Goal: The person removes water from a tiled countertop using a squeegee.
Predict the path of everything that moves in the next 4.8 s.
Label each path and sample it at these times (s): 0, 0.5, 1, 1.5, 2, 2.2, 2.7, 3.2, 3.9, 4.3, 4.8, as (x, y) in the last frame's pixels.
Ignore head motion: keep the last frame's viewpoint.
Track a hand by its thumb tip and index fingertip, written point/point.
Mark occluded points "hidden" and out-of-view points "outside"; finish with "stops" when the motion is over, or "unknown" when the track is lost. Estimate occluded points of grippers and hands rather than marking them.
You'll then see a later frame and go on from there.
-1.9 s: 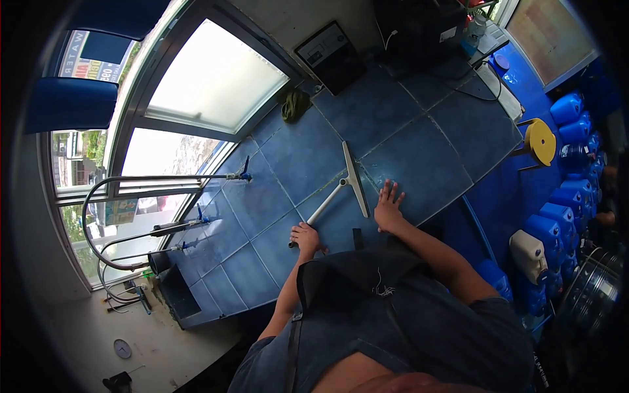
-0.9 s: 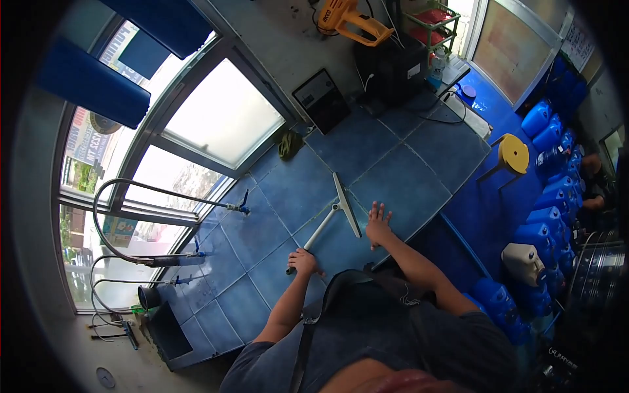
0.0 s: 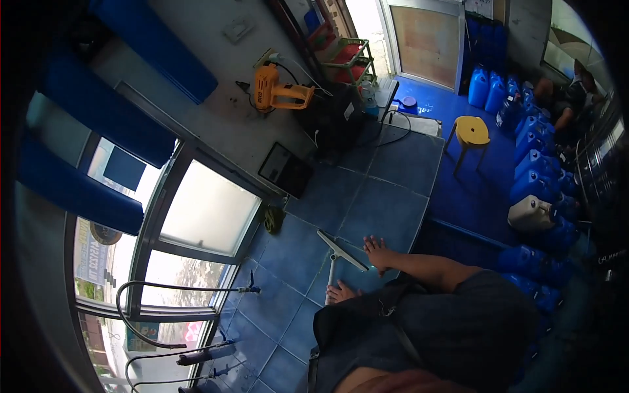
left hand: (357, 292)/(335, 284) (333, 289)/(323, 288) (317, 300)/(307, 300) (317, 309)/(307, 312) (319, 302)/(309, 306) (316, 302)/(306, 307) (320, 339)/(313, 349) (340, 341)/(315, 343) (344, 336)/(312, 341) (346, 338)/(311, 342) (363, 342)/(338, 361)
right hand: (380, 277)/(365, 245) (382, 276)/(366, 245) (380, 275)/(365, 245) (381, 274)/(366, 248) (379, 271)/(364, 248) (378, 269)/(364, 247) (380, 272)/(364, 248) (380, 275)/(366, 247) (380, 276)/(364, 243) (376, 277)/(362, 244) (359, 314)/(334, 307)

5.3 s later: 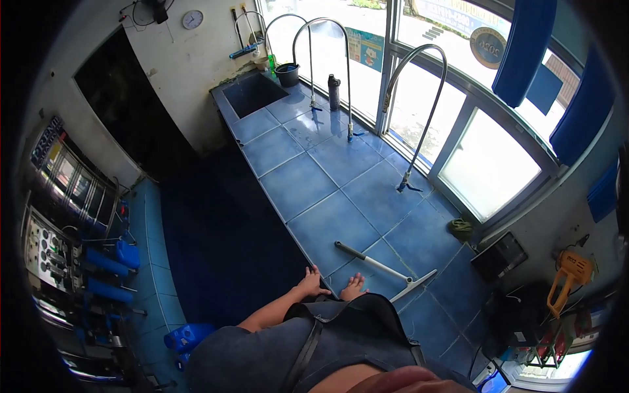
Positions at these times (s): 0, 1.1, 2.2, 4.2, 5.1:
right hand: (341, 289)/(349, 277) (340, 283)/(347, 276) (348, 286)/(358, 274) (362, 289)/(365, 280) (366, 255)/(372, 255)

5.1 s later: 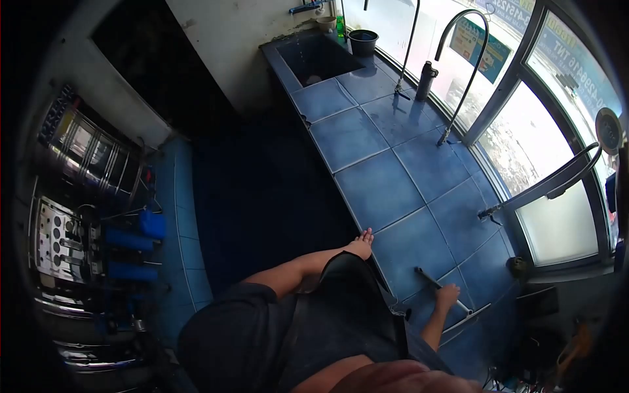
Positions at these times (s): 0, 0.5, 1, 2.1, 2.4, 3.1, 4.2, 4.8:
white squeegee with dark grip: (459, 304) (441, 293) (416, 251) (406, 252) (406, 237) (344, 188) (370, 186) (382, 168)
left hand: (359, 257)/(372, 235) (369, 257)/(373, 237) (380, 242)/(366, 240) (373, 255)/(370, 259) (374, 237)/(361, 248) (317, 193)/(304, 205) (343, 174)/(331, 170) (364, 138)/(366, 140)
right hand: (444, 287)/(448, 288) (422, 277)/(422, 279) (393, 248)/(398, 245) (374, 251)/(397, 256) (371, 251)/(397, 262) (377, 262)/(396, 263) (373, 260)/(394, 260) (366, 256)/(382, 258)

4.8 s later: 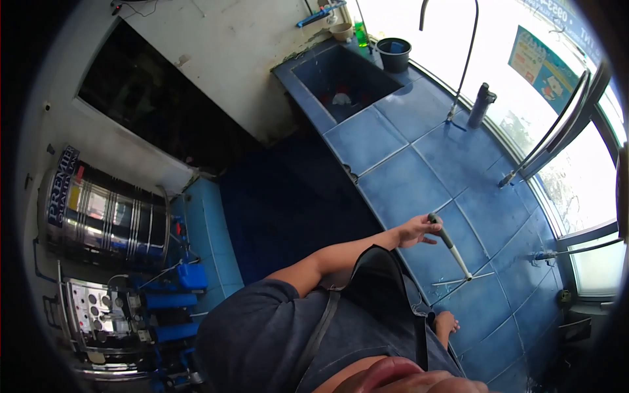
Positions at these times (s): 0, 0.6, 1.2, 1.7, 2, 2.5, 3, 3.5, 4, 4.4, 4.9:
white squeegee with dark grip: (459, 259) (452, 254) (441, 225) (384, 129) (361, 101) (422, 165) (413, 189) (384, 135) (409, 156) (336, 92) (362, 167)
left hand: (439, 226)/(440, 224) (425, 235)/(420, 227) (425, 206)/(410, 199) (364, 117)/(351, 114) (343, 93)/(331, 90) (397, 153)/(382, 153) (390, 174)/(375, 169) (361, 127)/(345, 126) (388, 144)/(375, 141) (321, 93)/(310, 96) (329, 181)/(326, 190)
right hand: (430, 321)/(445, 318) (429, 322)/(447, 319) (429, 319)/(442, 322) (439, 310)/(451, 317) (442, 288)/(451, 298) (444, 297)/(453, 306) (423, 226)/(447, 213) (406, 215)/(439, 210) stops

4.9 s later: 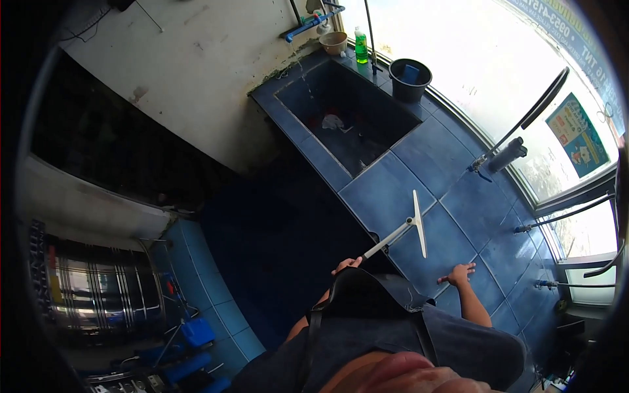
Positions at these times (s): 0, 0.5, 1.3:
white squeegee with dark grip: (392, 236) (404, 237) (417, 220)
left hand: (359, 256)/(354, 262) (368, 247)/(358, 247) (377, 215)/(368, 215)

